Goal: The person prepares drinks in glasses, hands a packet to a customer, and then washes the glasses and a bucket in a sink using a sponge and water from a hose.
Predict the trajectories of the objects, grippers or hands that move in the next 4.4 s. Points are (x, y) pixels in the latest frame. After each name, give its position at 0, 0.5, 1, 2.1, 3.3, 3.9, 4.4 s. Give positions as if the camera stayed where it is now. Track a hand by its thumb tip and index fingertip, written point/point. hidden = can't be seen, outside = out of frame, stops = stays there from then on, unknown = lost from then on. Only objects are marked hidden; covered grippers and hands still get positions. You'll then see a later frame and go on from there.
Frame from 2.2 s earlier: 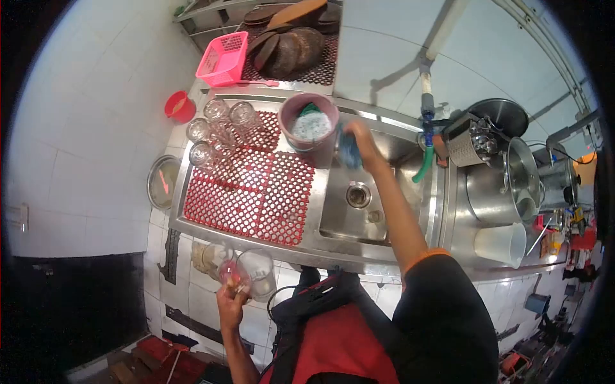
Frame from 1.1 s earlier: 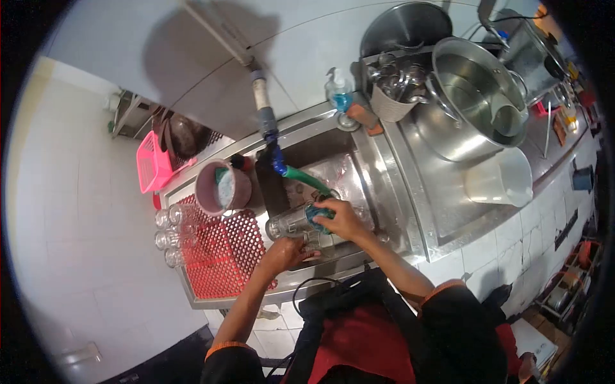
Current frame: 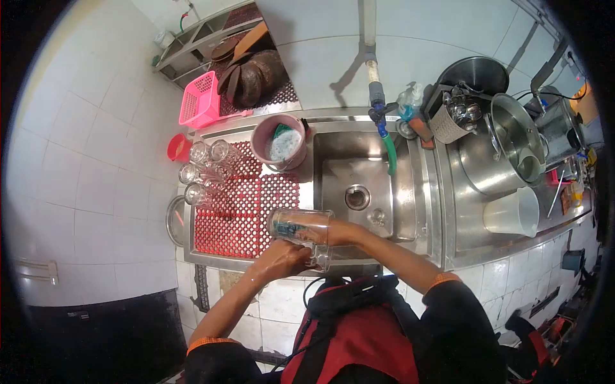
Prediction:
clear glass mugs held as a bunch: (301, 232) (280, 231) (285, 225) (303, 228) (358, 187) (370, 189) (362, 194)
blue mesh scrubber: (287, 229) (322, 211) (322, 208) (325, 199) (288, 137) stops
left hand: (311, 265)/(303, 256) (301, 260)/(281, 254) (308, 256)/(290, 249) (296, 219)/(296, 225) (367, 185)/(360, 197) (376, 179)/(372, 189) (376, 198)/(368, 207)
right hand: (298, 237)/(283, 216) (311, 228)/(310, 207) (312, 197)/(306, 206) (330, 197)/(321, 195) (368, 110)/(375, 116) (384, 185)/(381, 180) (386, 184)/(381, 180)

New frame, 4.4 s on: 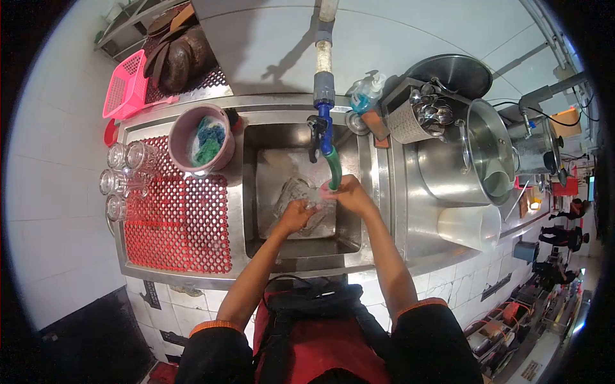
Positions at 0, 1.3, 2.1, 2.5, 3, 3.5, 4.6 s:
clear glass mugs held as a bunch: (300, 201) (312, 207) (313, 210) (317, 210) (315, 203) (310, 194) (297, 207)
left hand: (316, 206)/(307, 215) (320, 229)/(311, 224) (322, 231)/(308, 228) (322, 235)/(307, 233) (322, 223)/(309, 224) (322, 207)/(313, 211) (316, 207)/(303, 205)

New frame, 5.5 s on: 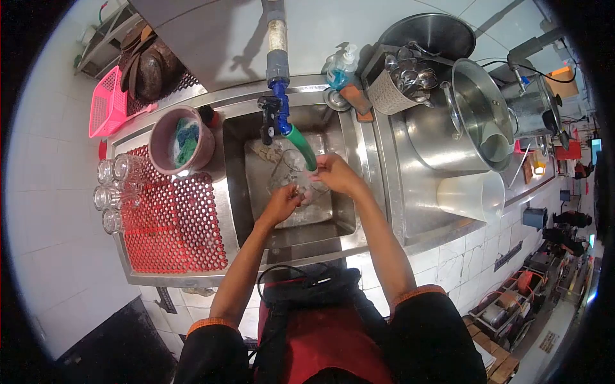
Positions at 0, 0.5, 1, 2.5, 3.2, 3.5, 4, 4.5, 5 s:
clear glass mugs held as a bunch: (292, 180) (295, 185) (290, 185) (261, 217) (254, 214) (252, 223) (234, 215) (235, 214) (240, 230)
green sponge: (186, 150) (186, 150) (186, 150) (157, 128) (248, 188) (245, 196) (259, 193) (232, 186) (246, 169)
left hand: (307, 193)/(299, 197) (303, 207)/(293, 205) (299, 202)/(286, 206) (226, 199)/(240, 215) (226, 187)/(246, 199) (219, 187)/(240, 209) (197, 186)/(209, 213) (194, 192)/(214, 208) (193, 200)/(207, 226)
right hand: (313, 173)/(306, 167) (307, 177)/(305, 171) (310, 179)/(310, 178) (160, 129)/(160, 124) (259, 210)/(243, 187) (250, 214)/(237, 192) (256, 179)/(241, 183) (232, 213)/(226, 185) (249, 180)/(229, 186)

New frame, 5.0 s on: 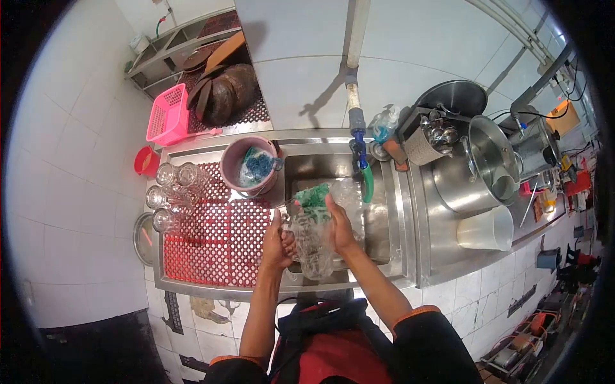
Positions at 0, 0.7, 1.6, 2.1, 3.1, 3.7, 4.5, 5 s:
clear glass mugs held as a bunch: (311, 240) (302, 245) (289, 246) (322, 225) (343, 216) (348, 226) (352, 225) (345, 211)
green sponge: (312, 197) (318, 219) (282, 172) (252, 166) stops
left hand: (274, 211)/(282, 234) (265, 213)/(277, 237) (251, 220)/(264, 239) (314, 202)/(316, 221) (361, 229)/(348, 231) (359, 245)/(350, 240) (353, 247)/(343, 244) (350, 231)/(339, 233)
right hand: (328, 200)/(308, 204) (323, 227)/(309, 212) (285, 183)/(288, 180) (362, 211)/(359, 207) (361, 207)/(356, 200) (361, 205)/(359, 204) (361, 207)/(359, 205) (367, 207)/(364, 202)

